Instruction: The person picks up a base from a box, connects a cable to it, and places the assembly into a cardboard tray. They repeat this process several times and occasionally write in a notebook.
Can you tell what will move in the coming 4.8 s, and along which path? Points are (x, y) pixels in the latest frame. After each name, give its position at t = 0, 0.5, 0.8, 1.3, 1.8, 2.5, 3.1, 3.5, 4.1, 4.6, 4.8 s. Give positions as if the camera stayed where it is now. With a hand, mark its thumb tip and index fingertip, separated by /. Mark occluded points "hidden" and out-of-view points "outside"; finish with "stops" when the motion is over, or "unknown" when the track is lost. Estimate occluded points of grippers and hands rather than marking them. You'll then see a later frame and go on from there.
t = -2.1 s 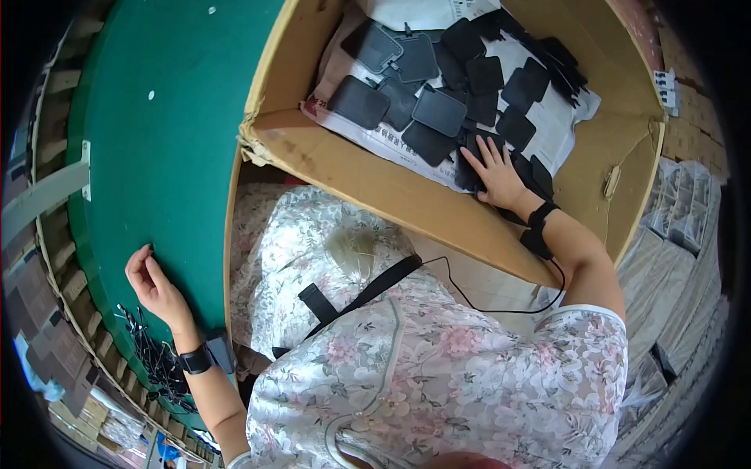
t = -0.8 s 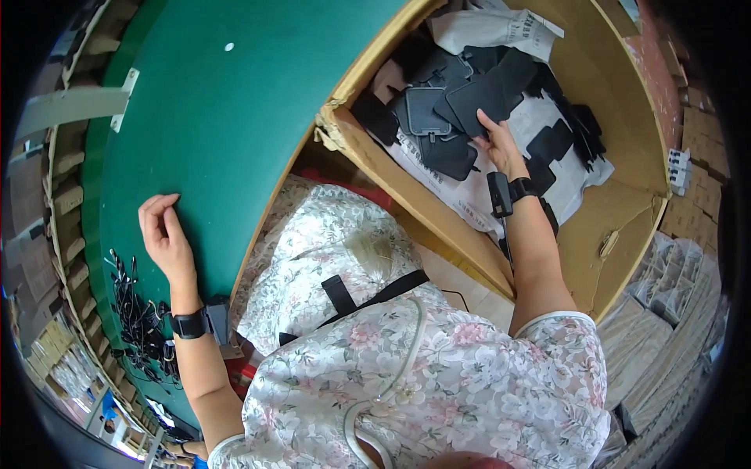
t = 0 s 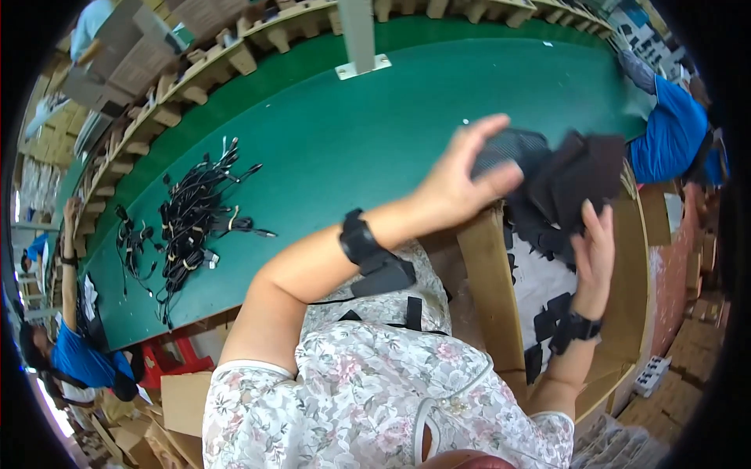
stack of black square bases: (557, 182) (348, 125) (356, 125) (317, 129) stops
black square base: (507, 158) (285, 150) (252, 141) (216, 158) outside outside hidden hidden hidden hidden hidden
coiled black cable: hidden hidden hidden hidden hidden hidden (199, 125) (176, 73) (226, 86) outside outside
left hand: (516, 177)/(502, 124) (283, 150)/(280, 135) (242, 148)/(224, 130) (212, 162)/(197, 138) (247, 179)/(238, 155) (261, 185)/(258, 164) (283, 143)/(288, 128) (197, 102)/(215, 92) (232, 125)/(224, 115) (242, 169)/(233, 154) (242, 174)/(234, 159)
right hand: (588, 203)/(591, 182) (358, 114)/(375, 103) (378, 99)/(397, 71) (237, 145)/(216, 128) outside outside (198, 130)/(201, 121) (170, 56)/(189, 70) (247, 75)/(248, 62) outside outside

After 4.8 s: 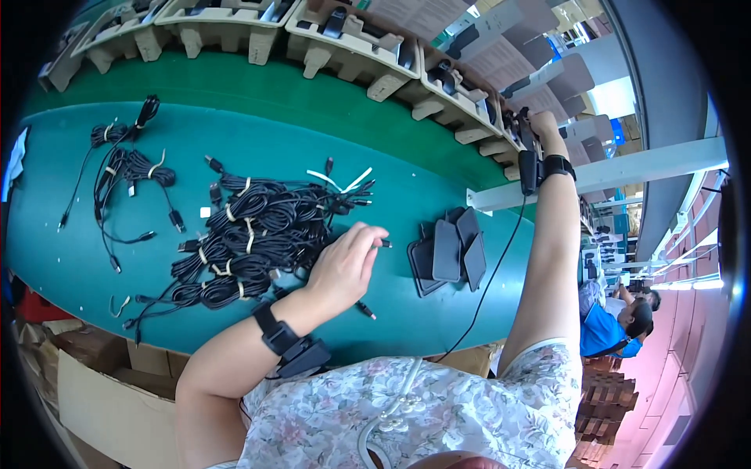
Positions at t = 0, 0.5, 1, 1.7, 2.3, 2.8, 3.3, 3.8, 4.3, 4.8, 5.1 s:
coiled black cable: (523, 122) (502, 110) hidden hidden hidden hidden hidden hidden hidden hidden hidden
black square base: (446, 250) (446, 250) (446, 250) (449, 204) (493, 99) hidden hidden hidden hidden hidden hidden
coiled black cable: hidden hidden hidden hidden hidden hidden (320, 124) (390, 193) (493, 99) (473, 87) hidden
left hand: (373, 250)/(382, 236) (373, 253)/(383, 238) (369, 254)/(379, 241) (369, 246)/(380, 239) (374, 251)/(385, 244) (383, 265)/(389, 260) (409, 237)/(410, 216) (388, 239)/(392, 211) (364, 249)/(376, 215) (368, 252)/(373, 213) (368, 251)/(379, 220)
right hand: (526, 111)/(530, 122) (507, 106)/(509, 107) (503, 103)/(513, 101) (475, 194)/(475, 187) (500, 101)/(509, 108) (295, 152)/(297, 143) (314, 129)/(307, 128) (388, 212)/(389, 189) (503, 85)/(507, 78) (472, 82)/(478, 84) (483, 90)/(487, 87)

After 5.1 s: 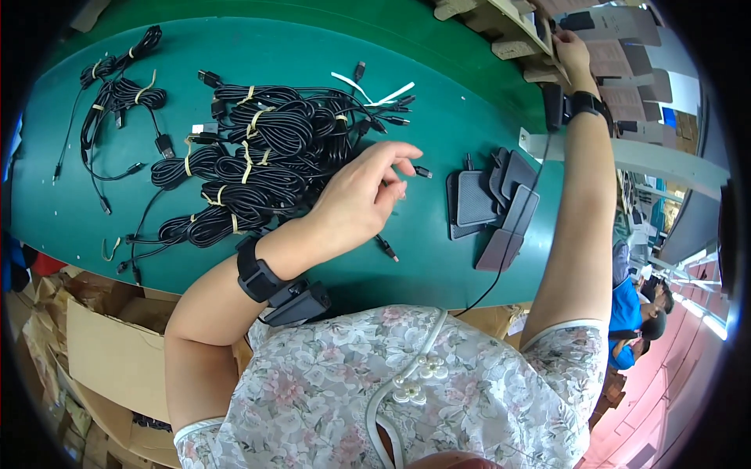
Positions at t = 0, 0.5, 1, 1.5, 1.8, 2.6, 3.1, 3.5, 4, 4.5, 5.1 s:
black square base: (521, 210) (521, 211) (590, 61) (534, 9) hidden hidden hidden hidden hidden hidden hidden
coiled black cable: hidden hidden hidden hidden hidden (454, 49) (502, 26) (518, 0) hidden hidden hidden
black square base: hidden hidden (509, 166) (509, 166) (509, 166) (509, 166) (509, 166) (509, 166) (509, 166) (505, 161) (533, 42)
left hand: (396, 190)/(415, 155) (398, 180)/(416, 157) (397, 184)/(414, 166) (402, 190)/(417, 174) (407, 193)/(415, 185) (400, 115)/(414, 100) (399, 156)/(403, 113) (396, 172)/(404, 125) (397, 180)/(406, 138) (395, 172)/(409, 145) (398, 172)/(408, 153)
right hand: (551, 34)/(555, 33) (518, 204)/(536, 199) (593, 57)/(595, 72) (540, 14)/(559, 20) (339, 39)/(346, 31) (476, 55)/(454, 43) (512, 41)/(512, 21) outside outside (512, 154)/(525, 126) (550, 41)/(558, 49)

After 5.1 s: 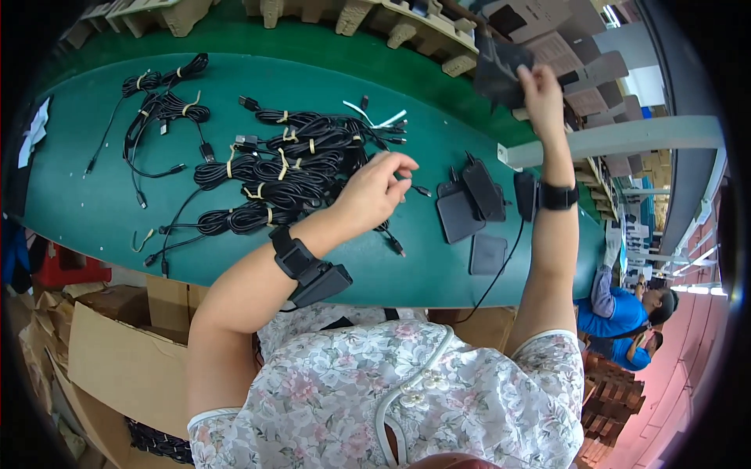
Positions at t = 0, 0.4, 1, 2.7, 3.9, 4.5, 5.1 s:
black square base: (502, 73) (479, 15) (462, 20) hidden hidden hidden hidden
coiled black cable: hidden hidden hidden (400, 151) (471, 23) (465, 21) hidden
left hand: (404, 186)/(412, 170) (409, 194)/(413, 176) (412, 197)/(417, 188) (395, 148)/(394, 146) (397, 167)/(401, 150) (399, 166)/(402, 150) (403, 168)/(407, 155)
right hand: (518, 69)/(526, 76) (490, 10)/(501, 17) (379, 41)/(386, 40) (409, 156)/(409, 116) (472, 3)/(477, 13) (469, 13)/(474, 13) (479, 48)/(476, 28)

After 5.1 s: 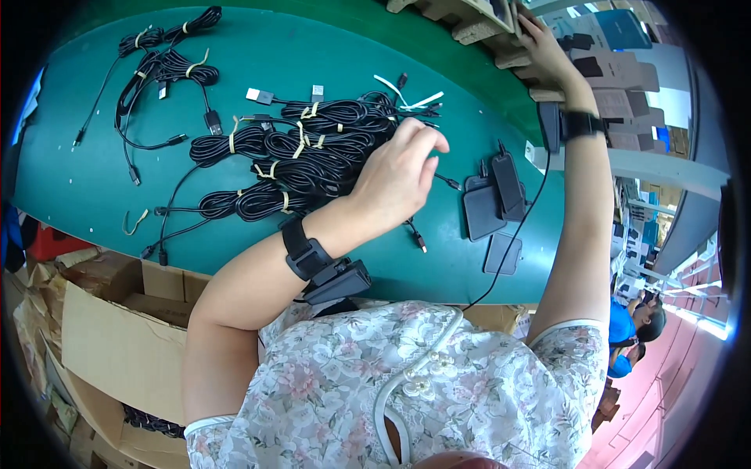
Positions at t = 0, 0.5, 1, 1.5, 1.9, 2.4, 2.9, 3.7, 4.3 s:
black square base: (508, 185) (498, 191) (461, 103) outside outside (501, 1) (501, 1) hidden hidden
coiled black cable: hidden hidden hidden hidden (345, 114) (337, 94) (481, 59) outside (489, 2)
left hand: (433, 164)/(440, 152) (436, 169)/(445, 156) (451, 141)/(444, 102) (447, 148)/(417, 100) (455, 158)/(436, 122) (448, 182)/(455, 157) (447, 108)/(440, 91) (422, 127)/(421, 103) (418, 135)/(431, 112)
right hand: (522, 41)/(522, 20) (490, 190)/(499, 162) (495, 70)/(490, 66) outside outside (334, 101)/(340, 80) (472, 81)/(456, 55) outside outside

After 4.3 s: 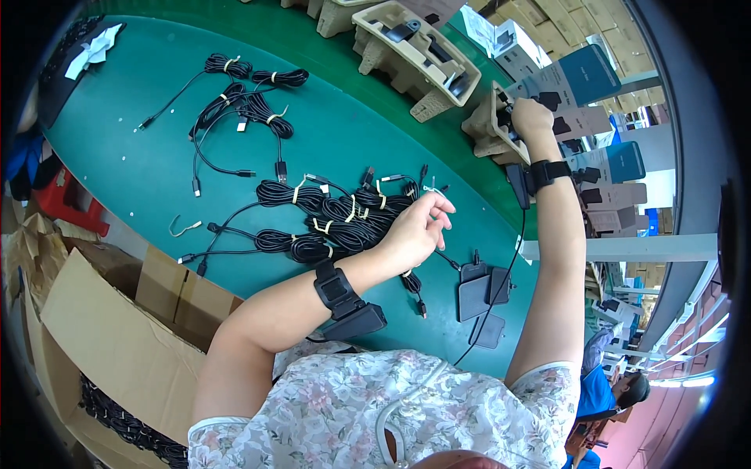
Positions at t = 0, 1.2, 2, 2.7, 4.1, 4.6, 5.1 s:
coiled black cable: (507, 116) (511, 113) hidden hidden (543, 158) hidden hidden
black square base: (499, 285) (499, 285) (499, 285) (499, 285) (514, 222) (513, 94) (488, 106)
left hand: (436, 227)/(449, 210) (437, 230)/(448, 218) (437, 224)/(448, 214) (438, 231)/(449, 221) (427, 220)/(434, 216) (429, 228)/(437, 223) (426, 227)/(435, 224)
right hand: (520, 111)/(519, 113) (508, 112)/(510, 110) (519, 116)/(516, 110) (524, 129)/(522, 127) (523, 231)/(533, 225) (523, 102)/(523, 109) (530, 120)/(537, 114)

